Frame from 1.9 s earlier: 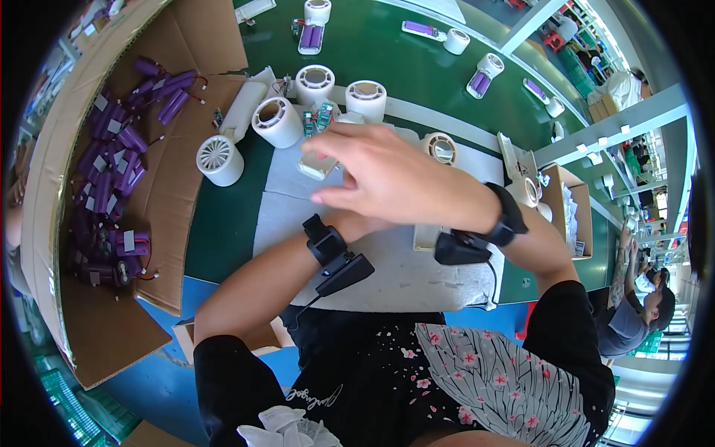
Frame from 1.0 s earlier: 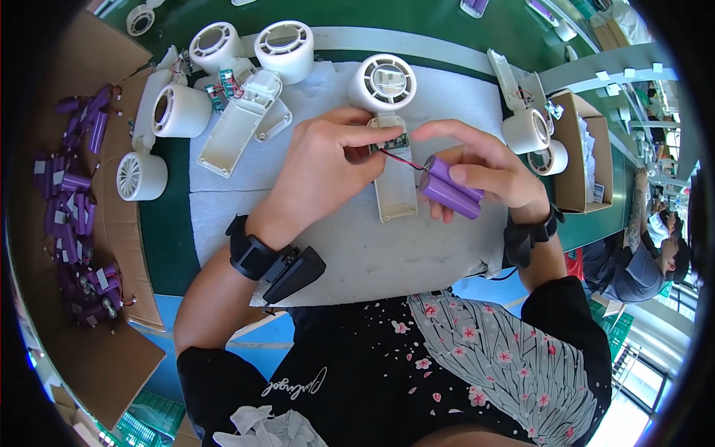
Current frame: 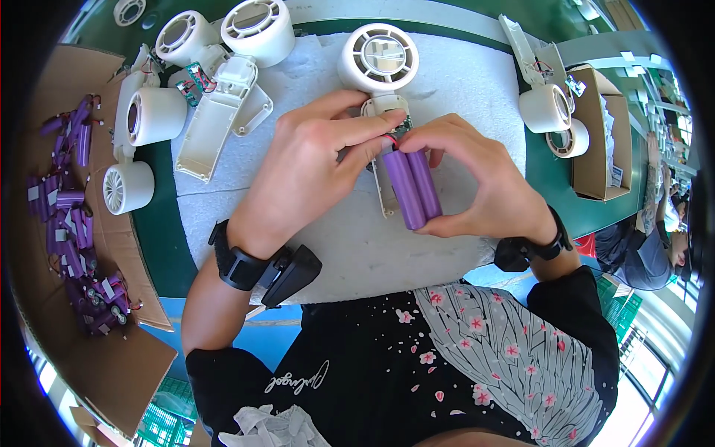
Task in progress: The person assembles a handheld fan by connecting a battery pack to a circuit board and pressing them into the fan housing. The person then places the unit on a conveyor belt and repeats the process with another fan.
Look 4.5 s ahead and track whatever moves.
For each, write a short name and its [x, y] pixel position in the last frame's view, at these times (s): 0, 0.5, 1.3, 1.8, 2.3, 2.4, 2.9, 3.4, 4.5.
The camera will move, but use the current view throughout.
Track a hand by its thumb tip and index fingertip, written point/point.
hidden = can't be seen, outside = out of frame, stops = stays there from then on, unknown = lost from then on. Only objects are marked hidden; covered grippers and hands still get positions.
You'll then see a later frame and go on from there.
white handheld fan housing: [387, 107] [387, 107] [394, 107] [393, 111] [437, 43] outside stops
purple battery pack: [411, 188] [402, 182] [407, 175] [405, 170] [436, 82] outside stops
white handheld fan housing: [131, 10] [131, 10] [131, 10] [131, 10] [131, 10] [131, 10] [131, 10] outside [405, 107]
left hand: [378, 145]/[400, 113] [375, 143]/[401, 113] [383, 173]/[404, 113] [386, 179]/[401, 117] [396, 142]/[396, 86] [395, 142]/[396, 89] [405, 136]/[372, 140] [405, 128]/[377, 139] [74, 171]/[62, 174]
right hand: [429, 229]/[402, 145] [417, 220]/[405, 174] [406, 206]/[403, 139] [411, 214]/[394, 152] [434, 109]/[442, 45] [457, 47]/outside outside outside [406, 104]/[416, 101]

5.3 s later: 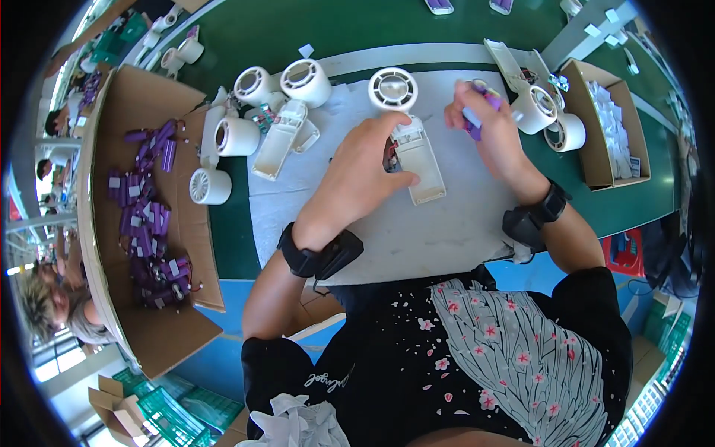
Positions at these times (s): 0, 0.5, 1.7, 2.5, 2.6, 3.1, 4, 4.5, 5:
purple battery pack: [480, 112] [445, 151] [448, 168] [483, 128] [469, 124] [460, 147] [452, 154] stops
small green circuit board: [391, 160] [392, 163] [411, 168] [432, 150] [424, 151] [398, 156] [397, 147] [398, 142] [419, 148]
left hand: [415, 177]/[406, 119] [396, 169]/[397, 147] [410, 170]/[420, 154] [426, 168]/[428, 155] [427, 173]/[420, 156] [413, 161]/[408, 152] [396, 159]/[404, 128] [397, 158]/[399, 128] [400, 162]/[413, 128]
right hand: [454, 95]/[451, 110] [426, 155]/[434, 141] [435, 168]/[432, 154] [460, 128]/[460, 101] [446, 131]/[444, 107] [427, 149]/[431, 140] [421, 159]/[417, 152] [421, 160]/[419, 154] [421, 156]/[419, 134]

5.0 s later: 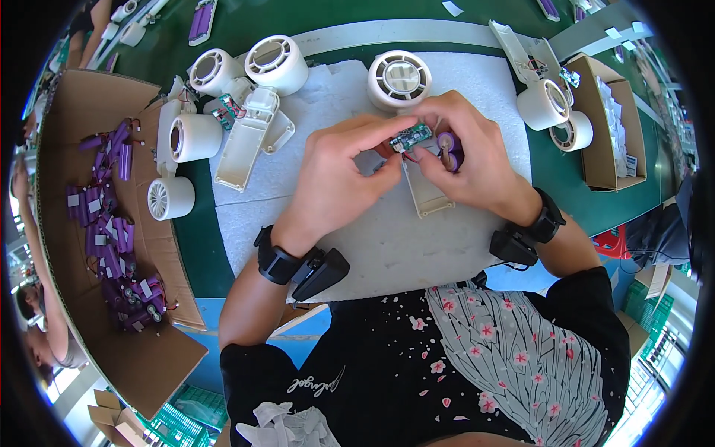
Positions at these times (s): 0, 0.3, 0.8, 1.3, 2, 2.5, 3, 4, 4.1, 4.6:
purple battery pack: [449, 150] [452, 147] [455, 146] [454, 148] [461, 154] [461, 154] [458, 153] [455, 134] [445, 136] [438, 142]
small green circuit board: [410, 137] [413, 135] [418, 133] [420, 135] [420, 142] [417, 140] [417, 140] [391, 129] stops
left hand: [392, 158]/[410, 119] [396, 154]/[405, 119] [398, 154]/[403, 130] [396, 154]/[404, 131] [400, 163]/[405, 129] [395, 158]/[406, 124] [392, 150]/[410, 126] [381, 146]/[399, 116] stops
right hand: [417, 151]/[415, 125] [419, 151]/[414, 117] [420, 150]/[416, 117] [419, 149]/[416, 116] [423, 155]/[420, 128] [424, 155]/[422, 126] [422, 155]/[420, 122] [450, 144]/[429, 118] [453, 137]/[439, 121] [454, 138]/[452, 126]

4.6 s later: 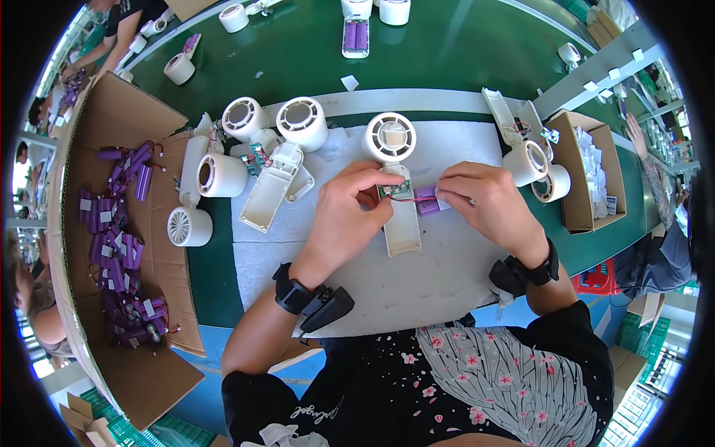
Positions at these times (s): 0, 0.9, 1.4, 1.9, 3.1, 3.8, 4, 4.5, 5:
purple battery pack: [433, 200] [437, 192] [436, 191] [448, 226] [412, 234] [410, 229] stops
small white adhesive backing paper: [442, 200] [457, 188] hidden hidden hidden hidden hidden hidden hidden
left hand: [384, 204]/[400, 179] [378, 200]/[390, 177] [381, 198]/[393, 175] [387, 204]/[399, 177] [389, 201]/[404, 180] [393, 205]/[406, 182] [393, 208]/[404, 181] [401, 225]/[405, 180] [403, 224]/[406, 182]
right hand: [447, 197]/[446, 186] [473, 180]/[470, 171] [470, 190]/[462, 149] [445, 233]/[413, 195] [421, 260]/[405, 206] [423, 261]/[413, 230] [422, 260]/[417, 234] [413, 256]/[407, 208] [419, 258]/[403, 207]

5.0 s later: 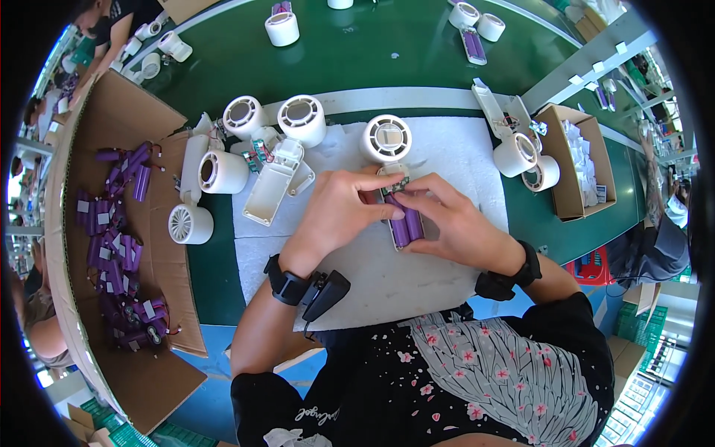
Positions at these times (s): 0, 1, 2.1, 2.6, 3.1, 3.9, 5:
white handheld fan housing: [393, 173] [492, 38] stops
purple battery pack: [404, 220] hidden hidden [513, 63] stops
white handheld fan housing: [341, 3] [341, 3] outside [408, 45] [403, 159] [416, 176] [412, 156]
purple battery pack: hidden hidden hidden hidden hidden [147, 176] [444, 166]
right hand: [414, 249]/[397, 199] [400, 14]/outside [420, 23]/[425, 12] [424, 63]/[428, 57] [425, 203]/[426, 185] [419, 174]/[424, 127] [439, 174]/[446, 158]

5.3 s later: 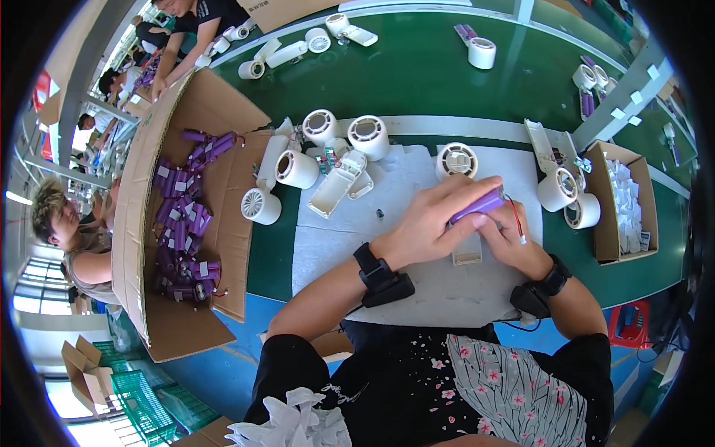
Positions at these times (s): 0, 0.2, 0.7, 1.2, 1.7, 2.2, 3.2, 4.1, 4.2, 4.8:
purple battery pack: [477, 207] [481, 208] [480, 208] [483, 208] [480, 211] [468, 208] [476, 210] [447, 169] [444, 169] [447, 160]
white handheld fan housing: [350, 30] [350, 30] [350, 30] [350, 30] [350, 30] [350, 30] [350, 30] [350, 30] [350, 30] outside
left hand: [479, 218]/[490, 176] [483, 224]/[495, 188] [486, 227]/[497, 187] [482, 231]/[498, 199] [482, 236]/[499, 202] [468, 228]/[482, 199] [472, 230]/[486, 199] [454, 169]/[455, 151] [455, 172]/[447, 147] [461, 165]/[446, 136]
right hand: [472, 218]/[475, 220] [492, 222]/[489, 219] [495, 223]/[490, 210] [485, 232]/[481, 221] [479, 236]/[476, 227] [465, 232]/[468, 227] [487, 228]/[488, 231] [494, 40]/[503, 35] [453, 35]/[459, 12] [428, 6]/outside

